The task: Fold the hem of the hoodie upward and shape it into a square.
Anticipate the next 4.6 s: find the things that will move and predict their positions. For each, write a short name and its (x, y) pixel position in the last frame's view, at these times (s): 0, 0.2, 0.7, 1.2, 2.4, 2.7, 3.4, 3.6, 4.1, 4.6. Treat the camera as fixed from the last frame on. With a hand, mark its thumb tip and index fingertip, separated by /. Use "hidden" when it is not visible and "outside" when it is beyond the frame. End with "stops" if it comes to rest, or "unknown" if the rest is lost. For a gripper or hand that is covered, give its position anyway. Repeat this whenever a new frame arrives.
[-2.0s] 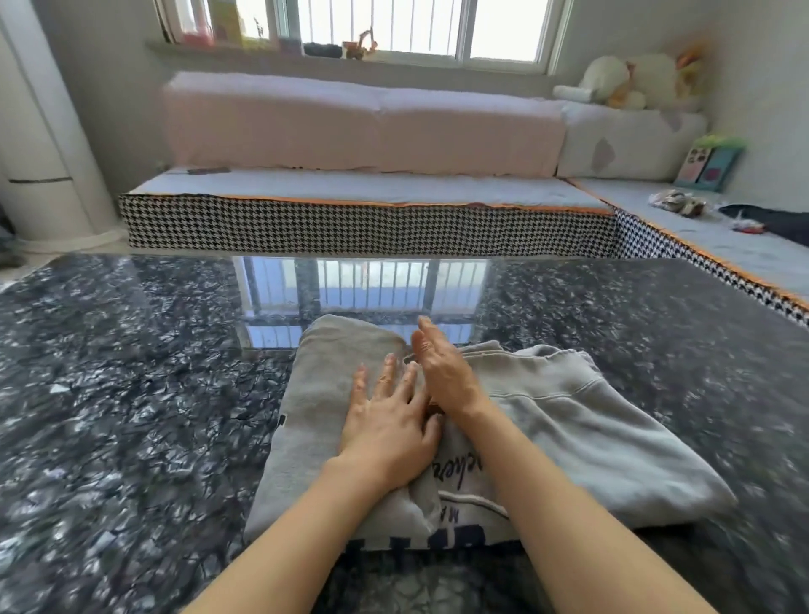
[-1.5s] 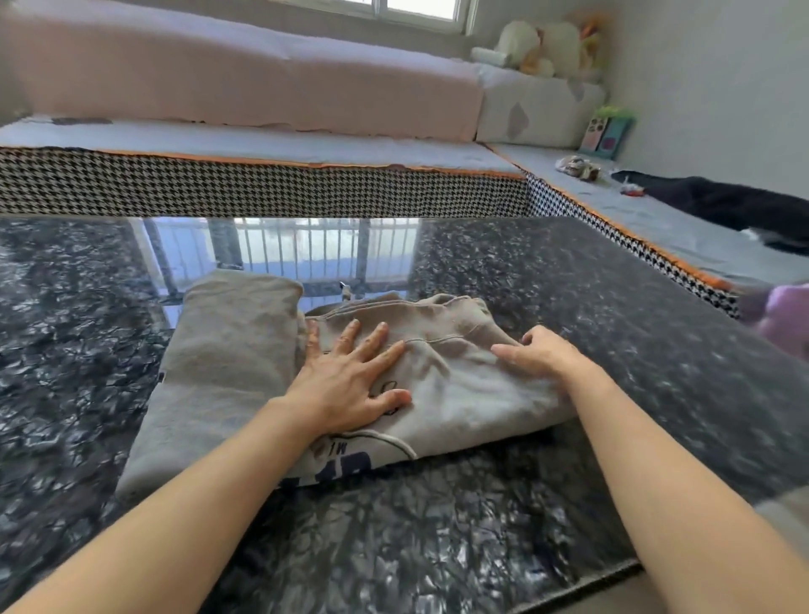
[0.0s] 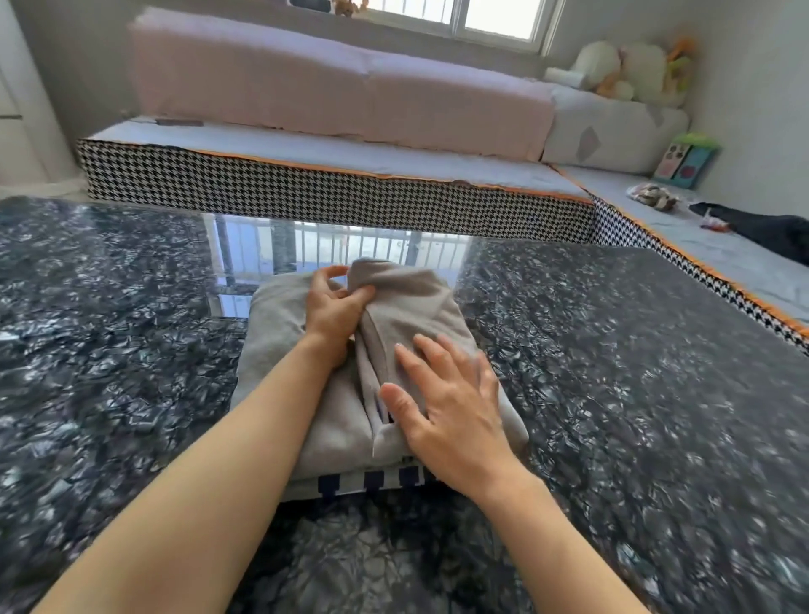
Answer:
gray New York hoodie: (377, 380) (374, 380) (367, 389) (357, 393) (362, 387) (357, 389) (369, 388) (373, 375) (389, 346) (368, 421)
left hand: (372, 285)/(350, 265) (373, 287)/(347, 251) (385, 330)/(372, 289) (392, 364)/(380, 315) (396, 405)/(392, 354) (407, 428)/(418, 378) (274, 362)/(280, 389) (301, 366)/(284, 358) (479, 221)/(440, 193) (420, 384)/(442, 344)
right hand: (373, 385)/(388, 332) (371, 418)/(373, 350) (393, 343)/(382, 324) (373, 319)/(380, 301) (515, 449)/(498, 448) (376, 326)/(394, 288) (327, 403)/(334, 351) (328, 395)/(339, 342) (395, 320)/(361, 318) (385, 508)/(367, 507)

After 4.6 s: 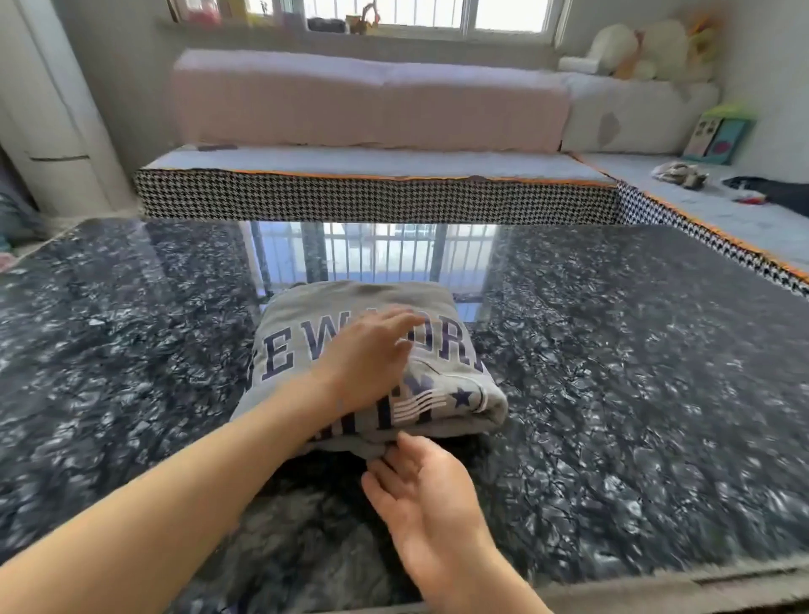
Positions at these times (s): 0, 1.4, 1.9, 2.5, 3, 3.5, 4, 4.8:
gray New York hoodie: (373, 365) (357, 371) (360, 365) (358, 375) (362, 384) (361, 372) stops
left hand: (416, 335)/(436, 304) (286, 347)/(250, 343) (290, 349)/(274, 326) (306, 296)/(310, 273) (299, 273)/(306, 276) (313, 286)/(320, 288) (307, 295)/(309, 278) (271, 334)/(255, 340)
right hand: (388, 431)/(372, 427) (435, 352)/(465, 328) (396, 414)/(372, 371) (396, 300)/(393, 282) (397, 283)/(394, 275) (408, 259)/(391, 216) (413, 298)/(399, 290) (452, 325)/(470, 315)

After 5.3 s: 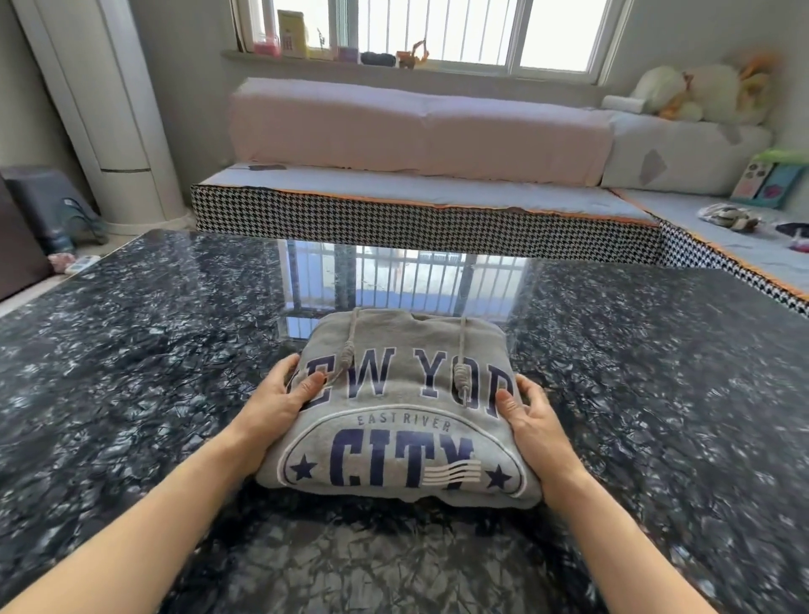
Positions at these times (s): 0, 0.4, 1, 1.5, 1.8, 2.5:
gray New York hoodie: (402, 408) (385, 409) (159, 437) outside outside outside
left hand: (327, 367)/(315, 347) (305, 373)/(301, 344) (62, 395)/(59, 372) outside outside (37, 382)/(33, 340)
right hand: (494, 389)/(499, 373) (475, 388)/(484, 369) (261, 417)/(294, 375) outside/(131, 383) (12, 443)/(91, 395) outside/(41, 361)

